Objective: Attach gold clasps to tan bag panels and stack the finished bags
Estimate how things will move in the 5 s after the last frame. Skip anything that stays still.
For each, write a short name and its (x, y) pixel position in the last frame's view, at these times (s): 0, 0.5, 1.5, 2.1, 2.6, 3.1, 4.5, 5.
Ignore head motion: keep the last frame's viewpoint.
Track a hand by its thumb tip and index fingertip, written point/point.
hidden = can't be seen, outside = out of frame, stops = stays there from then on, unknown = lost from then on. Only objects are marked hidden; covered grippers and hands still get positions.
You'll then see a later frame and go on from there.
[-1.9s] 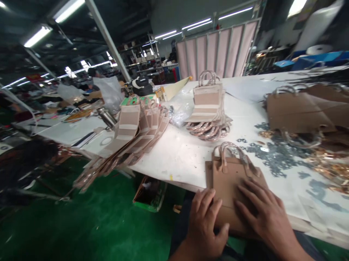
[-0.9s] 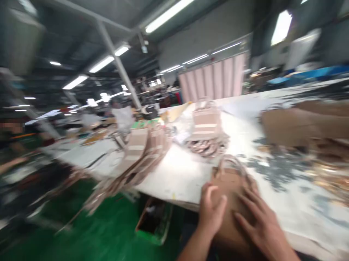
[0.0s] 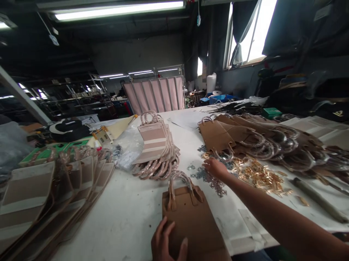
tan bag panel with handles: (192, 225) (190, 216) (197, 243) (192, 245) (191, 252) (188, 252) (189, 248) (189, 241)
gold clasp plate: hidden hidden (170, 207) (151, 220) (147, 235) (149, 239) (153, 240) (146, 231)
left hand: (178, 235)/(173, 224) (174, 212)/(166, 200) (173, 210)/(172, 210) (167, 212)/(165, 208) (163, 220)/(168, 220) (162, 224)/(166, 221) (163, 226)/(168, 219) (164, 215)/(163, 210)
right hand: (205, 164)/(204, 165) (206, 165)/(204, 166) (196, 210)/(194, 206) (194, 210)/(194, 213) (183, 220)/(188, 221) (174, 229)/(177, 235) (172, 222)/(171, 225) (185, 217)/(187, 215)

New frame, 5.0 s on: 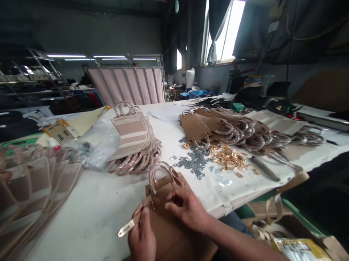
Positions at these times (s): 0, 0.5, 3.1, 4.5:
tan bag panel with handles: (172, 225) (179, 217) (184, 231) (188, 240)
gold clasp plate: (126, 228) (165, 191) (175, 196) (184, 190)
left hand: (146, 208)/(146, 204) (162, 205)/(149, 192) (186, 197)/(181, 186) (184, 194)/(183, 191)
right hand: (168, 203)/(170, 202) (227, 165)/(227, 166) (187, 184)/(187, 185) (197, 198)/(191, 197)

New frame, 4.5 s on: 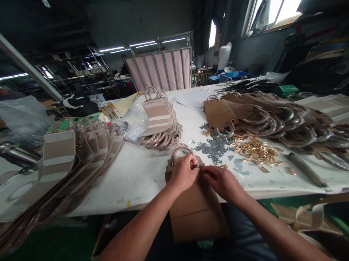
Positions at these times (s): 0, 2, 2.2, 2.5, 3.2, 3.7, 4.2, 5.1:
tan bag panel with handles: (194, 203) hidden hidden hidden (191, 193) (192, 198) stops
right hand: (207, 176)/(202, 174) (219, 127)/(217, 127) (220, 127)/(218, 128) (220, 129)/(218, 131) (199, 174)/(196, 177) (195, 181)/(196, 183) (194, 183)/(196, 185) (196, 181)/(195, 185)

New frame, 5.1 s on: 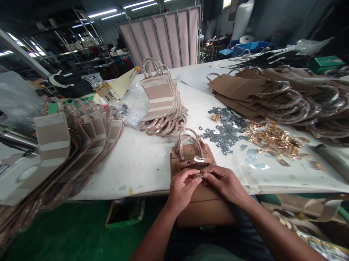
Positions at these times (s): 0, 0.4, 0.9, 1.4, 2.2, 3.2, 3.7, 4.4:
tan bag panel with handles: (201, 192) (200, 191) (198, 192) (193, 193) (202, 191) (199, 189) (200, 186) (202, 189)
gold clasp plate: (199, 159) (199, 159) (199, 159) (198, 156) (181, 149) (181, 152) stops
small gold twist lock: (200, 175) (200, 174) (197, 172) (187, 167) hidden hidden hidden hidden
left hand: (200, 178)/(200, 174) (200, 177)/(200, 173) (182, 174)/(175, 162) (183, 170)/(170, 159) (184, 161)/(177, 158) (183, 162)/(187, 160) (183, 160)/(188, 160) (185, 162)/(190, 162)
right hand: (204, 175)/(202, 179) (205, 172)/(202, 178) (201, 173)/(199, 173) (191, 168)/(186, 168) (205, 160)/(201, 158) (196, 161)/(188, 158) (195, 160)/(192, 159) (197, 163)/(195, 164)

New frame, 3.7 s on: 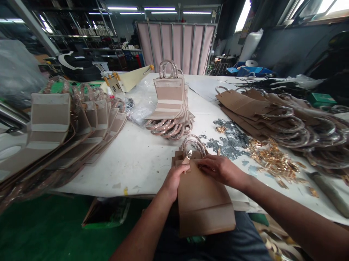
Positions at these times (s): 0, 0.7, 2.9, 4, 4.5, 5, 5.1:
tan bag panel with handles: (203, 196) (204, 199) (168, 104) stops
tan bag panel with handles: hidden hidden (193, 171) hidden (198, 186) (199, 193) (201, 191)
left hand: (191, 166)/(194, 166) (192, 168)/(196, 168) (173, 182)/(173, 176) unknown
right hand: (202, 168)/(198, 166) (203, 171)/(200, 172) (185, 65)/(186, 55) (227, 164)/(223, 163) (261, 167)/(255, 165) unknown

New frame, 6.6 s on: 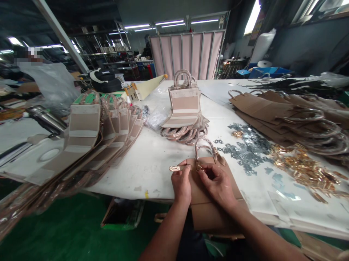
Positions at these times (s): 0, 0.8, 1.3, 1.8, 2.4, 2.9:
tan bag panel with handles: (213, 196) (211, 194) (211, 192) (214, 189) (213, 188) (213, 191)

